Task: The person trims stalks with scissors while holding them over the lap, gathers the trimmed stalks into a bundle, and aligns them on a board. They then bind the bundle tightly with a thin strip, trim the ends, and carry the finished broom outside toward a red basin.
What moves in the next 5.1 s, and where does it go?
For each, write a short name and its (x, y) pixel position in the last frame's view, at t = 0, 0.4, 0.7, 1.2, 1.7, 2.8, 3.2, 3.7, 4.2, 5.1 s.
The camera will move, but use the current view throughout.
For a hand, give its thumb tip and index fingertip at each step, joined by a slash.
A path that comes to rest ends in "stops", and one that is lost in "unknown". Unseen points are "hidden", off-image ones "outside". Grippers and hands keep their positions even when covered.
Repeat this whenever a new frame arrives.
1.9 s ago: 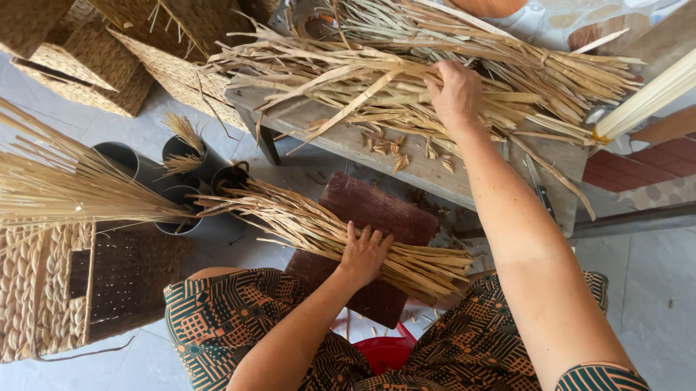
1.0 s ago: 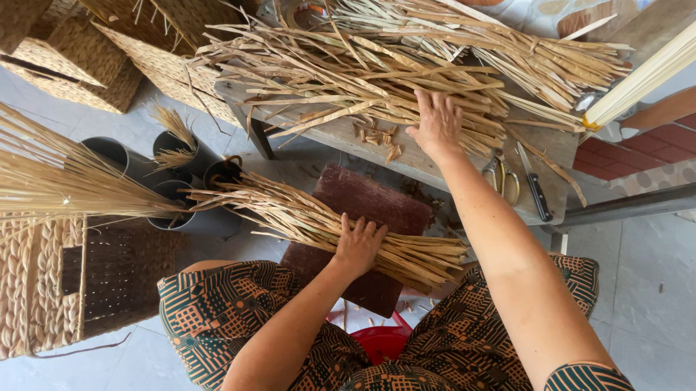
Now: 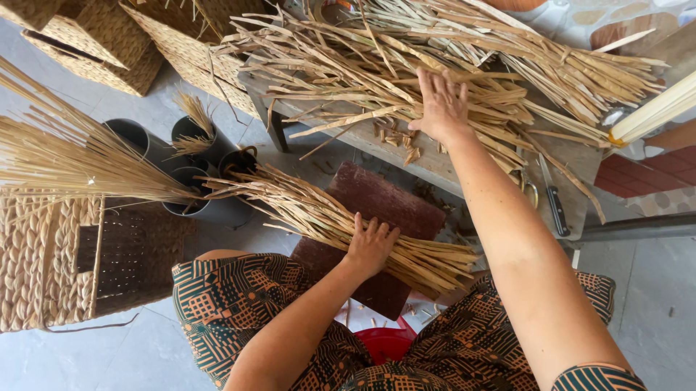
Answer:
handful of dried stalks: (364, 78) (376, 53) (487, 21) (560, 21) (251, 159) (353, 153) (310, 109) (305, 190) hidden hidden
left hand: (384, 252)/(397, 226) (389, 248)/(400, 225) (386, 249)/(398, 224) (408, 249)/(408, 205) (385, 156)/(365, 114) (462, 176)/(450, 123) (371, 115)/(374, 119) (251, 160)/(253, 159) (365, 259)/(374, 201) (375, 265)/(394, 215)
right hand: (403, 129)/(418, 58) (434, 75)/(446, 65) (488, 45)/(510, 33) (578, 27)/(588, 5) (368, 189)/(379, 165) (375, 173)/(380, 157) (403, 198)/(413, 178) (408, 243)/(415, 219) (387, 254)/(406, 209) (391, 236)/(403, 201)

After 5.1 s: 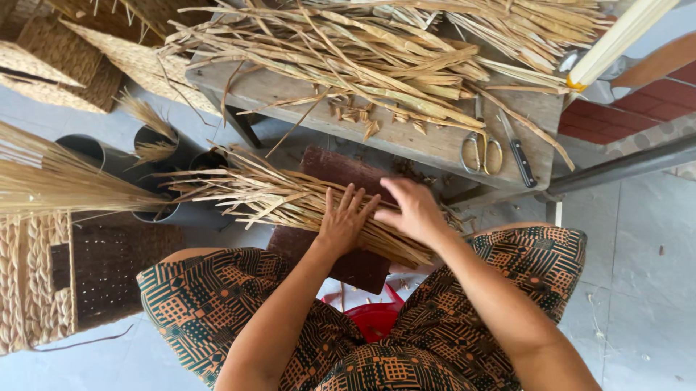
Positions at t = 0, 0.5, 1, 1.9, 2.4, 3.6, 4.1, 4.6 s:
large bundle of dried stalks: (321, 206) (319, 210) (318, 208) (310, 218) stops
handful of dried stalks: hidden (337, 51) (327, 59) (449, 18) (465, 26) (367, 113) (270, 126) (276, 145)
left hand: (365, 247)/(376, 195) (387, 234)/(389, 199) (391, 232)/(393, 202) (368, 184)/(361, 156) (401, 145)/(385, 99) (396, 181)/(395, 143) (295, 130)/(283, 85) (304, 163)/(298, 110)
right hand: (374, 215)/(381, 179) (373, 112)/(389, 46) (380, 88)/(393, 74) (432, 26)/(447, 4) (443, 43)/(464, 20) (368, 142)/(371, 123) (438, 132)/(410, 120) (435, 180)/(396, 160)

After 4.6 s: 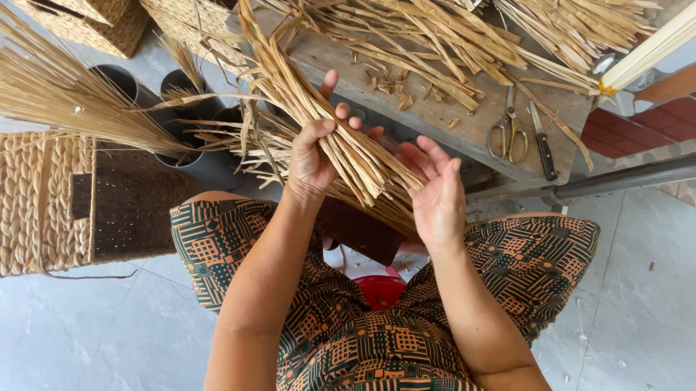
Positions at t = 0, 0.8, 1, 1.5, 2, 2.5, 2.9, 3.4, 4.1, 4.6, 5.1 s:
large bundle of dried stalks: (332, 182) (332, 182) (332, 182) (332, 182) (332, 182) (332, 182) (332, 182) (332, 182) (335, 168) (333, 169) (324, 171)
handful of dried stalks: (304, 106) (285, 107) (263, 107) (320, 117) (312, 116) (326, 118) (316, 128) (295, 145) hidden hidden hidden
single dried stalk: hidden (366, 181) (433, 134) (428, 97) hidden hidden hidden hidden hidden hidden hidden
left hand: (332, 127)/(332, 74) (302, 111)/(306, 87) (268, 100)/(270, 77) (342, 125)/(352, 94) (342, 123)/(338, 91) (374, 141)/(369, 115) (336, 117)/(334, 95) (230, 111)/(220, 109) (370, 195)/(396, 168) (366, 199)/(389, 169) (355, 203)/(377, 176)
right hand: (458, 161)/(420, 138) (415, 194)/(403, 196) (563, 170)/(563, 183) (448, 153)/(441, 136) (470, 151)/(441, 132) (387, 169)/(413, 118) (377, 202)/(386, 151) (420, 226)/(432, 186) (410, 240)/(432, 191) (602, 257)/(592, 247) (470, 259)/(461, 259)

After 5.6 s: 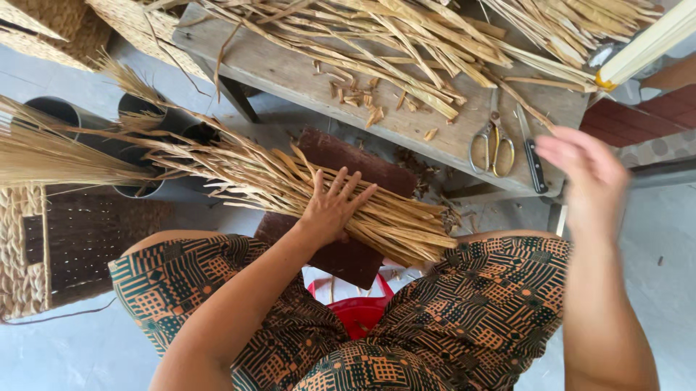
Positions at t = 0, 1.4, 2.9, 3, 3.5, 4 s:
handful of dried stalks: (386, 38) (351, 49) outside outside outside (401, 5)
left hand: (344, 238)/(372, 185) (371, 231)/(382, 198) (382, 179)/(384, 140) (387, 141)/(379, 92) (464, 53)/(435, 3) (450, 67)/(430, 44)
right hand: (568, 153)/(561, 139) (388, 107)/(406, 37) outside outside (411, 50)/(403, 47) (401, 65)/(402, 54)

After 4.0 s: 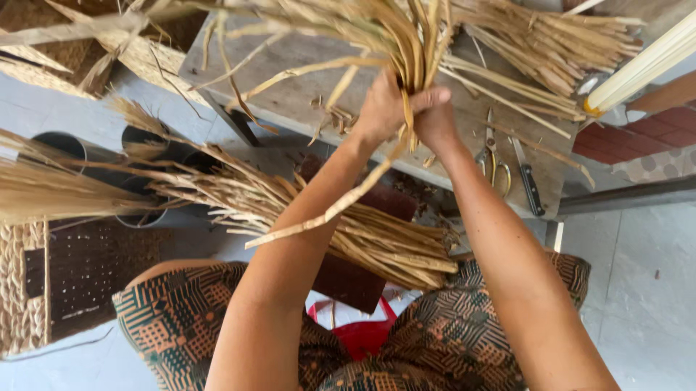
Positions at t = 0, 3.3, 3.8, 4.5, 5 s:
large bundle of dried stalks: (304, 215) (306, 191) (305, 192) (301, 191) (305, 200)
right hand: (398, 92)/(398, 82) (395, 251)/(405, 217) (396, 251)/(406, 216) (398, 253)/(407, 217) (400, 273)/(416, 220)

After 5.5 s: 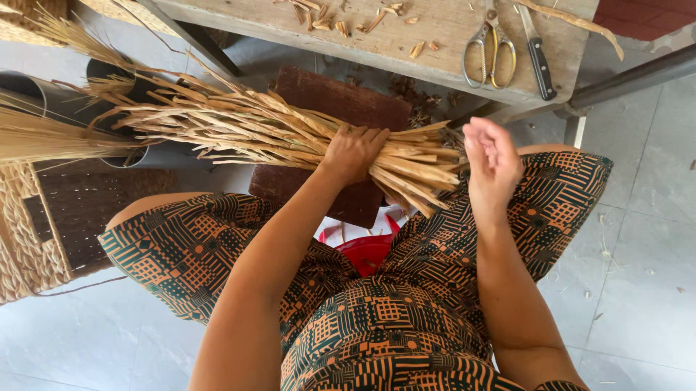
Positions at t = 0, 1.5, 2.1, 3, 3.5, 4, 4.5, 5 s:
left hand: (373, 155)/(389, 122) (376, 142)/(402, 93) (370, 168)/(394, 94) (393, 137)/(410, 103) (392, 139)/(407, 103) (393, 138)/(406, 98) (389, 141)/(396, 94) (384, 142)/(392, 99)
right hand: (461, 144)/(466, 128) (411, 125)/(415, 125) (478, 114)/(481, 109) (454, 82)/(444, 83) (430, 111)/(436, 109) (445, 80)/(438, 74) (686, 175)/(658, 153) (502, 179)/(482, 177)

